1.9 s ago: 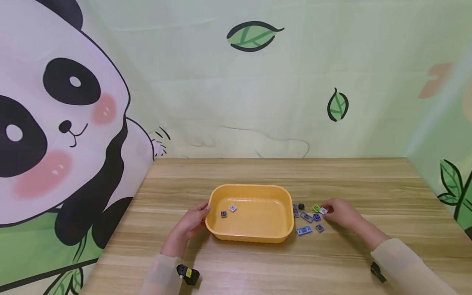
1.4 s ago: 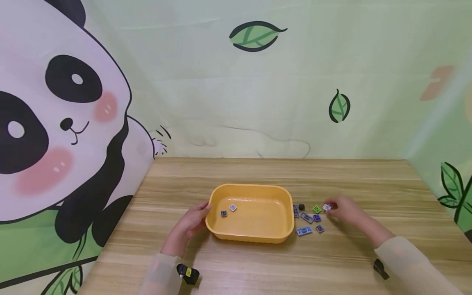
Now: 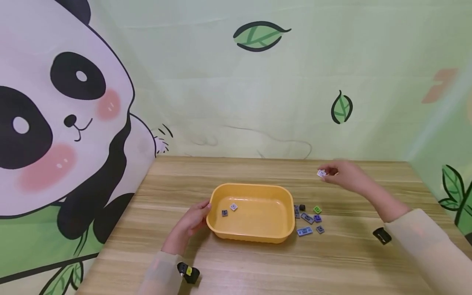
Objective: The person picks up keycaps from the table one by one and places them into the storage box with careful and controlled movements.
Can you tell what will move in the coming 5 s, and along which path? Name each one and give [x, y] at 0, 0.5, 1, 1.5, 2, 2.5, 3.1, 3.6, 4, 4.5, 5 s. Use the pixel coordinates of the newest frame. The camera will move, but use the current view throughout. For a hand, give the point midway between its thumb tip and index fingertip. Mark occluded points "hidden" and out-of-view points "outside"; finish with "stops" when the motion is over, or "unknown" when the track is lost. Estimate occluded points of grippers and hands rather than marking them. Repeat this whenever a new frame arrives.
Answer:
white square keycap: [322, 174] [308, 166] [291, 161] [273, 160] [254, 167] [238, 182] [232, 197] [231, 208] [231, 213] [231, 220] [232, 224]
right hand: [310, 172] [299, 165] [282, 161] [266, 160] [248, 167] [234, 181] [229, 195] [228, 205] [227, 209] [228, 214] [229, 219]

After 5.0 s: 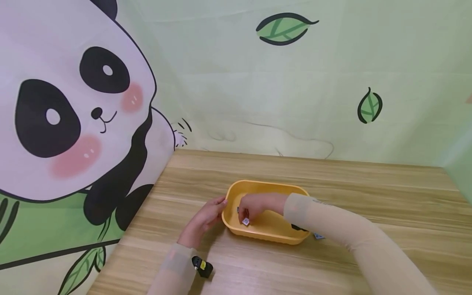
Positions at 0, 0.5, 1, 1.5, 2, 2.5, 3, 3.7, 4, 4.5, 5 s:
right hand: [243, 215] [242, 216] [242, 216] [245, 211] [244, 198] [252, 184] [274, 169] [314, 162] [327, 174] [335, 192] [333, 210]

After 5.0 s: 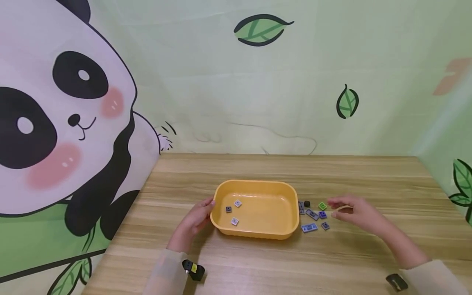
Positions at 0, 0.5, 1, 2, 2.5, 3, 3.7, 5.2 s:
gray-blue square keycap: [325, 226] [325, 226] [325, 226] [324, 225] [325, 225] [329, 220] [334, 203] [294, 155]
right hand: [318, 204] [315, 214] [315, 221] [314, 221] [315, 221] [320, 215] [322, 200] [286, 156]

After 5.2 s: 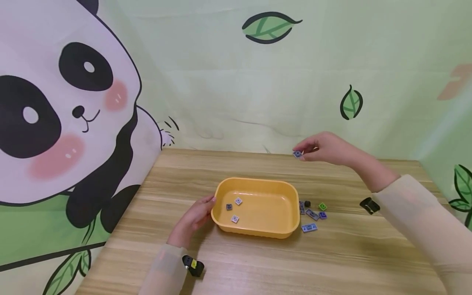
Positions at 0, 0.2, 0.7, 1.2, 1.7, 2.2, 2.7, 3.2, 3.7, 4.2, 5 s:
gray-blue square keycap: [298, 154] [290, 152] [268, 151] [250, 158] [241, 173] [237, 186] [239, 201] [241, 208] stops
right hand: [290, 155] [283, 154] [263, 153] [247, 159] [237, 172] [234, 184] [237, 197] [239, 206] [239, 205] [237, 205] [238, 200]

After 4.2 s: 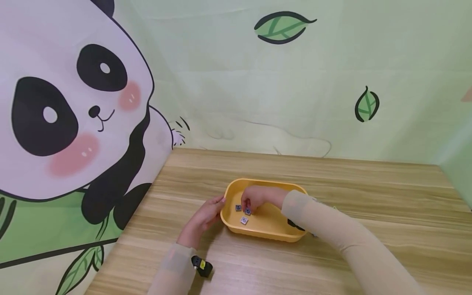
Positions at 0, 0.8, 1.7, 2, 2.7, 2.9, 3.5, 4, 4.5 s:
right hand: [246, 206] [246, 202] [249, 180] [252, 175] [292, 171] [307, 175] [333, 186] [335, 202] [330, 208]

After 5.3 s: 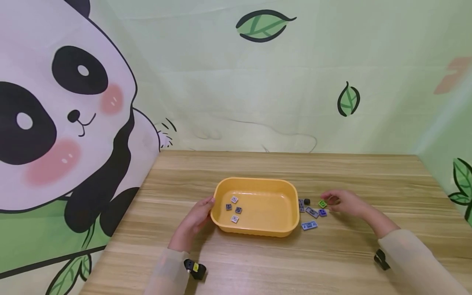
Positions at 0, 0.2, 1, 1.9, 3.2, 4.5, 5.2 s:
green square keycap: [323, 204] [323, 204] [323, 204] [326, 201] [331, 177] [287, 166] [268, 164]
right hand: [315, 200] [314, 200] [313, 202] [315, 199] [319, 177] [279, 166] [262, 165]

